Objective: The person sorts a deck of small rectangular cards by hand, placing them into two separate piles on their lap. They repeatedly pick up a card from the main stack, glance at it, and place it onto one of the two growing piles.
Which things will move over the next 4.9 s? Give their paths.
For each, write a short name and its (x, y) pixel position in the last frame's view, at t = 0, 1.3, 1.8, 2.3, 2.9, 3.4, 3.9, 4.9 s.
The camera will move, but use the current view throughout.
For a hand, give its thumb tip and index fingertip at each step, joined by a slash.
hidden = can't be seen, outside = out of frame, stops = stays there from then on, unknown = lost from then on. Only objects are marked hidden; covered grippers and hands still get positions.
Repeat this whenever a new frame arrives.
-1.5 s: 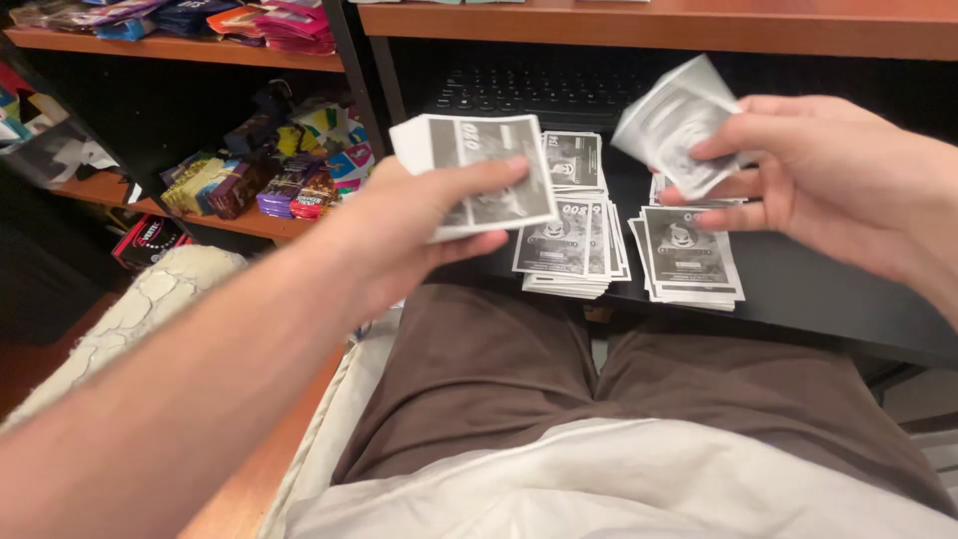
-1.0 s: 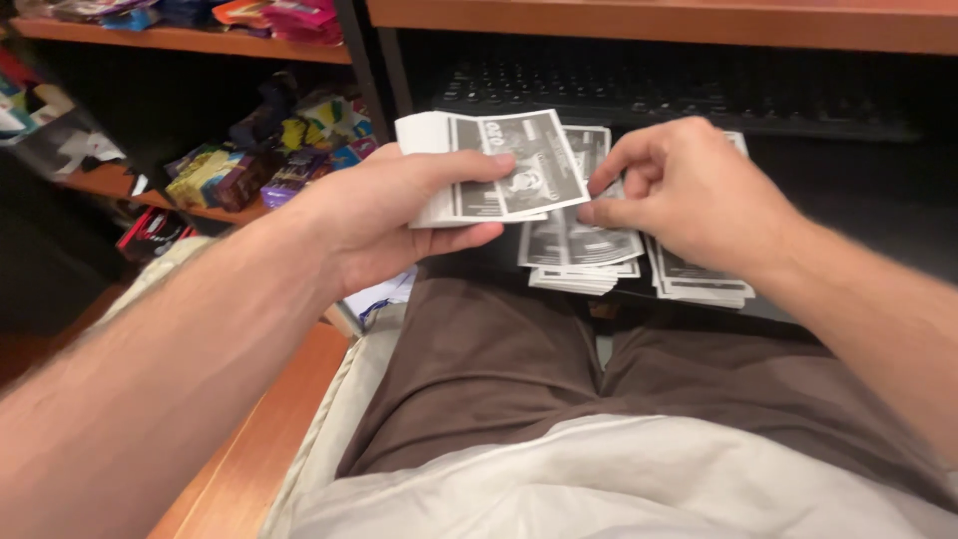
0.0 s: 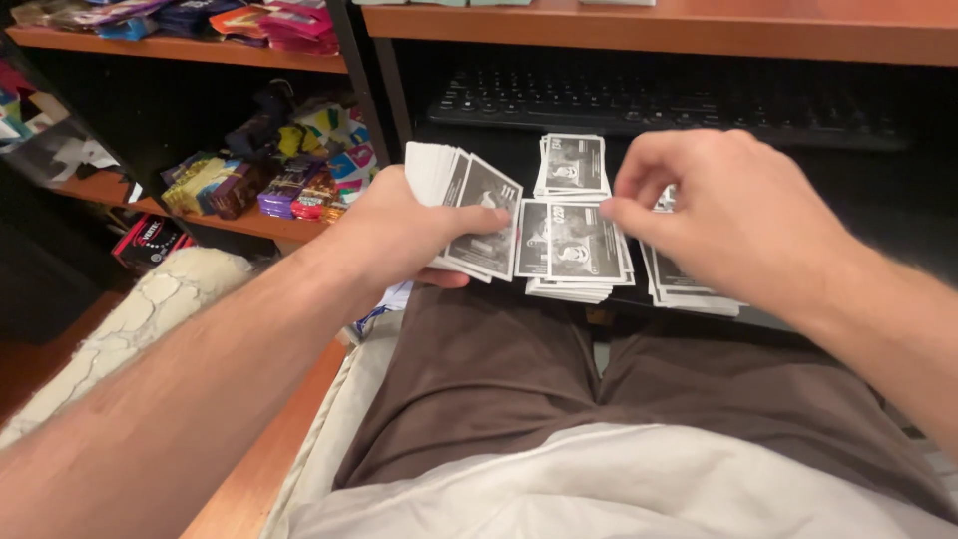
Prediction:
deck of black-and-white cards: (461, 210) (477, 192) (485, 192) (463, 178) (459, 172) (461, 151) (445, 148) (491, 156)
black-and-white card: (486, 216) (653, 154) (644, 148) hidden hidden hidden hidden hidden
black-and-white card 112: hidden (504, 186) (530, 185) (530, 169) (583, 127) hidden hidden hidden
black-and-white card 113: hidden hidden hidden hidden (490, 165) (532, 148) (579, 158) (579, 158)
black-and-white card 191: hidden hidden hidden hidden hidden hidden (498, 134) (704, 166)
left hand: (498, 222)/(498, 215) (525, 183)/(548, 191) (504, 172)/(523, 183) (500, 163)/(507, 170) (472, 150)/(495, 157) (507, 148)/(507, 158) (491, 127)/(494, 141) (548, 156)/(556, 163)
right hand: (615, 213)/(637, 215) (677, 155)/(681, 171) (661, 143)/(663, 118) (559, 137)/(551, 151) (581, 123)/(582, 103) (537, 139)/(558, 154) (519, 142)/(528, 158) (683, 114)/(677, 111)

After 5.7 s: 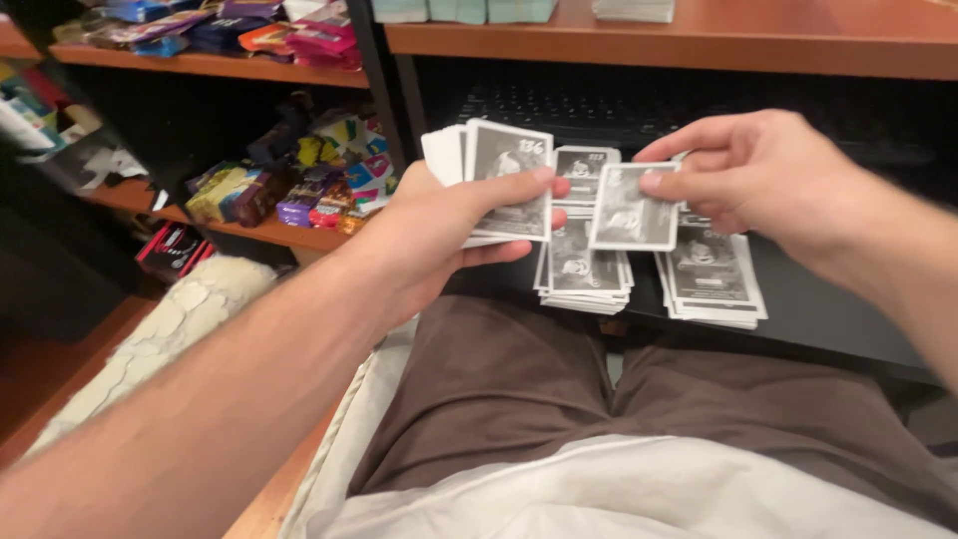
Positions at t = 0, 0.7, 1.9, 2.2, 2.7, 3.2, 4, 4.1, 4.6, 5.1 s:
deck of black-and-white cards: (486, 180) (509, 160) (490, 161) (493, 166) (479, 178) (471, 177) (456, 184) (461, 182) stops
black-and-white card 016: (635, 207) (575, 248) (562, 263) stops
black-and-white card 136: (509, 183) (537, 159) (567, 161) (577, 166) (583, 154) hidden hidden hidden hidden hidden
black-and-white card 137: hidden hidden hidden hidden (515, 174) (567, 137) hidden hidden hidden hidden
black-and-white card: hidden hidden hidden hidden hidden (487, 163) (497, 167) (516, 128) (557, 183) (560, 181)
black-and-white card 002: hidden hidden hidden hidden hidden hidden (463, 186) (481, 177) (490, 178) (607, 126)
left hand: (542, 178)/(553, 178) (531, 145)/(547, 151) (541, 160)/(546, 161) (549, 163)/(553, 166) (508, 166)/(519, 167) (499, 160)/(513, 166) (482, 164)/(490, 170) (481, 162)/(495, 165) (472, 164)/(490, 169) (493, 157)/(506, 162)
right hand: (654, 190)/(641, 172) (582, 231)/(587, 193) (634, 115)/(607, 162) (629, 137)/(617, 186) (595, 154)/(602, 132) (584, 156)/(572, 162) (523, 184)/(540, 194) (553, 165)/(556, 159) (571, 167)/(571, 149) (633, 133)/(597, 128)

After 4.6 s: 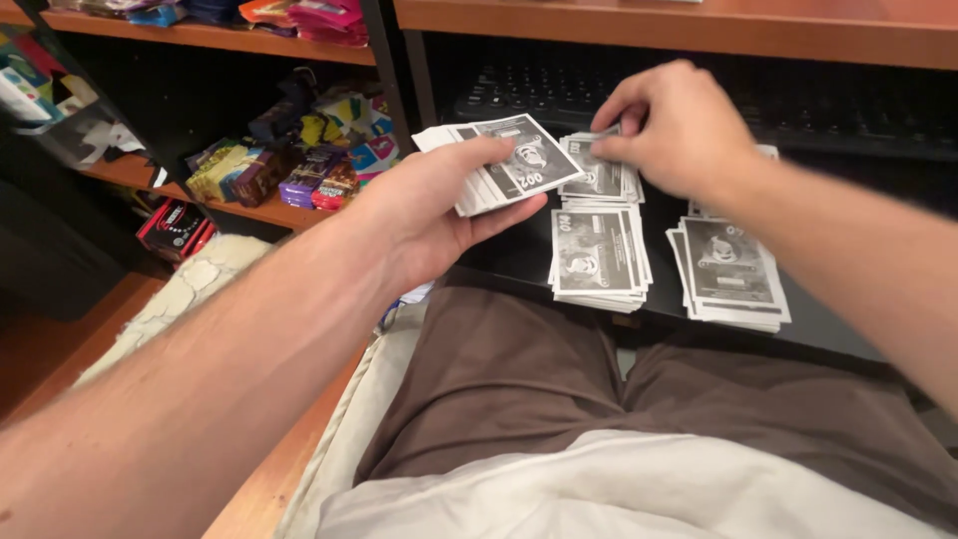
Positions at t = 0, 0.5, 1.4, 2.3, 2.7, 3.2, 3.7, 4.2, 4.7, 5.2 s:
deck of black-and-white cards: (486, 165) (493, 159) (463, 160) (505, 184) (514, 186) (523, 187) (521, 182) (516, 179) (526, 187) (538, 181)
black-and-white card: (599, 165) (627, 155) stops
black-and-white card 002: (524, 157) (661, 102) (623, 208) (605, 257) stops
black-and-white card 177: hidden (545, 145) (522, 150) (756, 148) (745, 177) hidden hidden hidden hidden hidden
black-and-white card 156: hidden hidden hidden (552, 196) (585, 189) (688, 125) (743, 180) hidden hidden hidden
black-and-white card 157: hidden hidden hidden hidden hidden (553, 189) (575, 180) (735, 102) (731, 174) hidden
black-and-white card 158: hidden hidden hidden hidden hidden hidden hidden (551, 179) (593, 182) (658, 111)
left hand: (502, 143)/(520, 149) (528, 134)/(539, 142) (483, 136)/(499, 147) (558, 190)/(566, 186) (563, 183)/(573, 180) (567, 187)/(574, 185) (570, 183)/(577, 174) (566, 181)/(565, 173) (570, 183)/(581, 183) (576, 180)/(585, 175)
right hand: (604, 152)/(604, 132) (684, 113)/(640, 108) (627, 203)/(624, 172) (769, 143)/(788, 179) (749, 102)/(755, 153) (725, 141)/(702, 137) (754, 148)/(760, 150) (760, 134)/(742, 125) (746, 167)/(759, 137) (678, 147)/(642, 139)

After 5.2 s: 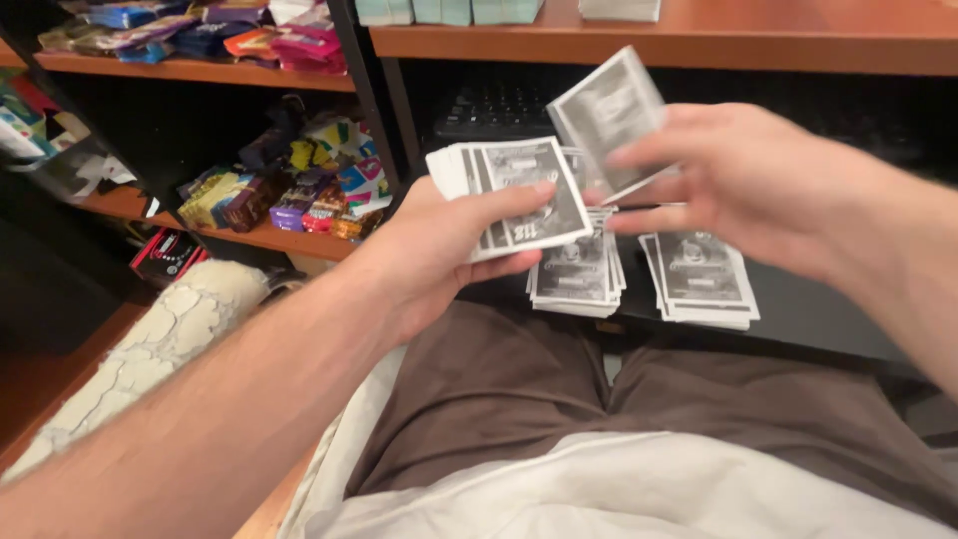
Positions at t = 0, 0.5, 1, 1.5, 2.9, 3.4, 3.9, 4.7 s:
deck of black-and-white cards: (503, 196) (496, 199) (484, 200) (485, 199) (486, 195) (493, 201) stops
black-and-white card 158: (614, 123) (696, 178) hidden hidden hidden hidden hidden hidden
black-and-white card 118: (534, 195) (552, 187) (627, 108) (579, 181) stops
black-and-white card 025: hidden hidden (517, 196) (526, 193) (568, 264) stops
black-and-white card 173: hidden hidden hidden hidden (524, 187) (559, 185) (716, 154) hidden
black-and-white card 174: hidden hidden hidden hidden hidden hidden (531, 196) (666, 110)
left hand: (538, 194)/(549, 188) (536, 200)/(547, 193) (524, 194)/(529, 187) (510, 182)/(523, 185) (512, 184)/(527, 187) (535, 193)/(548, 194) (543, 194)/(550, 199) (531, 188)/(545, 187)
right hand: (635, 157)/(602, 150) (703, 174)/(732, 133) (647, 120)/(634, 120) (577, 171)/(585, 143) (713, 150)/(708, 146) (615, 168)/(599, 172) (726, 150)/(726, 137) (697, 137)/(687, 135)

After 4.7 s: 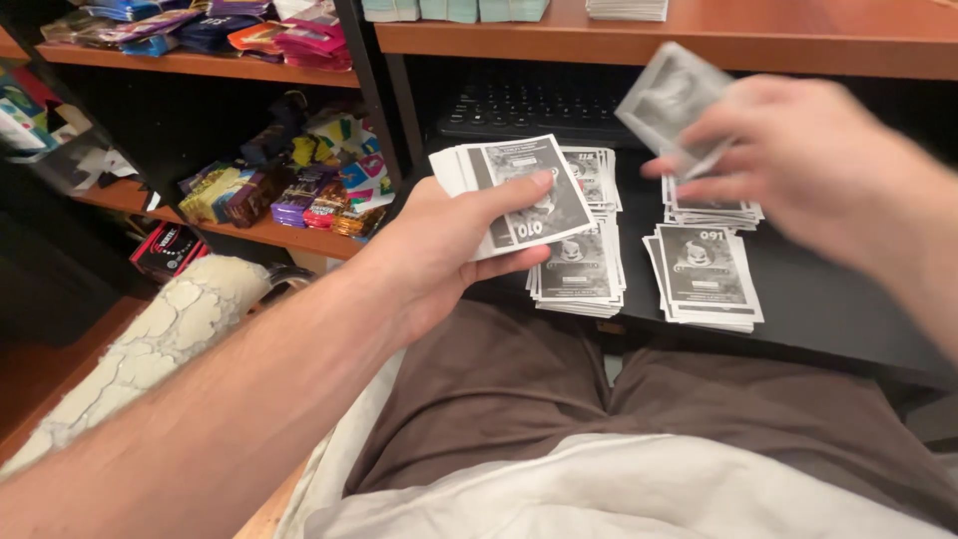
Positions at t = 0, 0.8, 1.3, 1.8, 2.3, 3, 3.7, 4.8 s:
deck of black-and-white cards: (504, 195) (498, 189) (485, 189) (488, 186) (489, 194) (513, 216) (508, 208) (515, 213)
black-and-white card 174: (677, 109) (700, 182) hidden hidden hidden hidden hidden hidden
black-and-white card 010: (536, 190) (544, 180) (670, 144) (582, 256) (581, 266) hidden hidden hidden
black-and-white card 047: hidden hidden (539, 184) (544, 185) (602, 198) (578, 274) stops
black-and-white card 087: hidden hidden hidden hidden (519, 193) (592, 212) (704, 272) hidden
black-and-white card 057: hidden hidden hidden hidden hidden hidden (584, 206) (703, 287)
left hand: (539, 185)/(552, 185) (523, 169)/(546, 174) (535, 180)/(537, 186) (537, 177)/(542, 186) (528, 179)/(537, 182) (548, 204)/(571, 212) (561, 203)/(572, 199) (564, 209)/(575, 202)
right hand: (707, 137)/(696, 135) (716, 135)/(727, 139) (695, 147)/(678, 152) (593, 246)/(581, 206) (611, 189)/(625, 200) (597, 199)/(607, 211) (653, 183)/(658, 205) (658, 178)/(645, 220)

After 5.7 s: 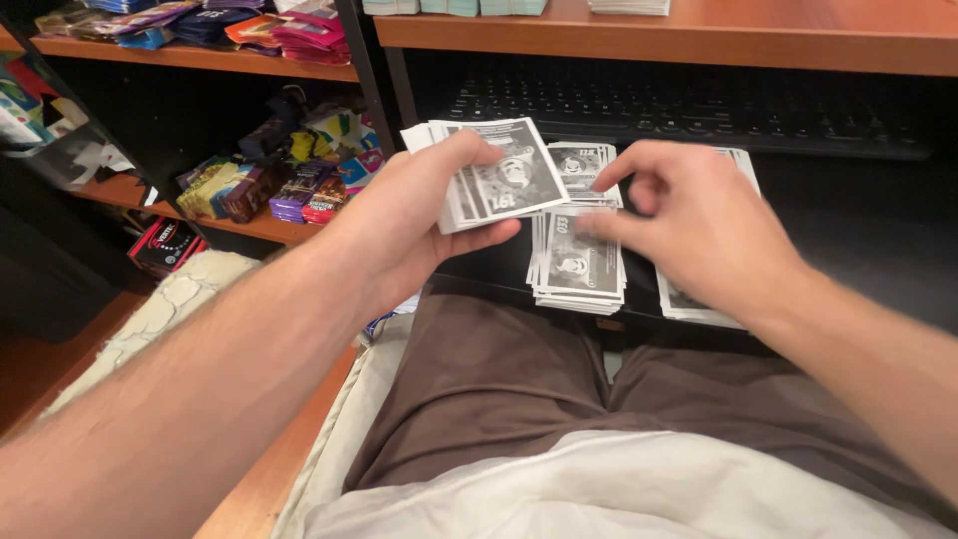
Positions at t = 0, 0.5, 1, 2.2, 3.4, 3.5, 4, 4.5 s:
deck of black-and-white cards: (482, 174) (489, 180) (496, 189) (503, 191) (474, 176) (484, 182) (491, 184) (496, 192)
black-and-white card 191: (513, 168) (698, 129) (714, 168) (699, 171) hidden hidden hidden hidden
black-and-white card 066: hidden (529, 178) (548, 180) (705, 257) (694, 269) stops
black-and-white card 018: hidden hidden hidden (542, 197) (586, 257) stops
black-and-white card 140: hidden hidden hidden hidden (554, 170) (568, 168) (656, 141) (663, 151)
left hand: (487, 152)/(514, 160) (532, 176)/(542, 174) (531, 184)/(545, 180) (559, 202)/(557, 186) (541, 176)/(542, 170) (546, 173)/(548, 178) (521, 172)/(531, 175) (508, 173)/(533, 187)
right hand: (583, 229)/(604, 207) (733, 138)/(700, 133) (719, 160)/(727, 137) (697, 257)/(709, 210) (580, 173)/(586, 187) (574, 211)/(576, 201) (681, 147)/(671, 150) (687, 143)/(691, 119)

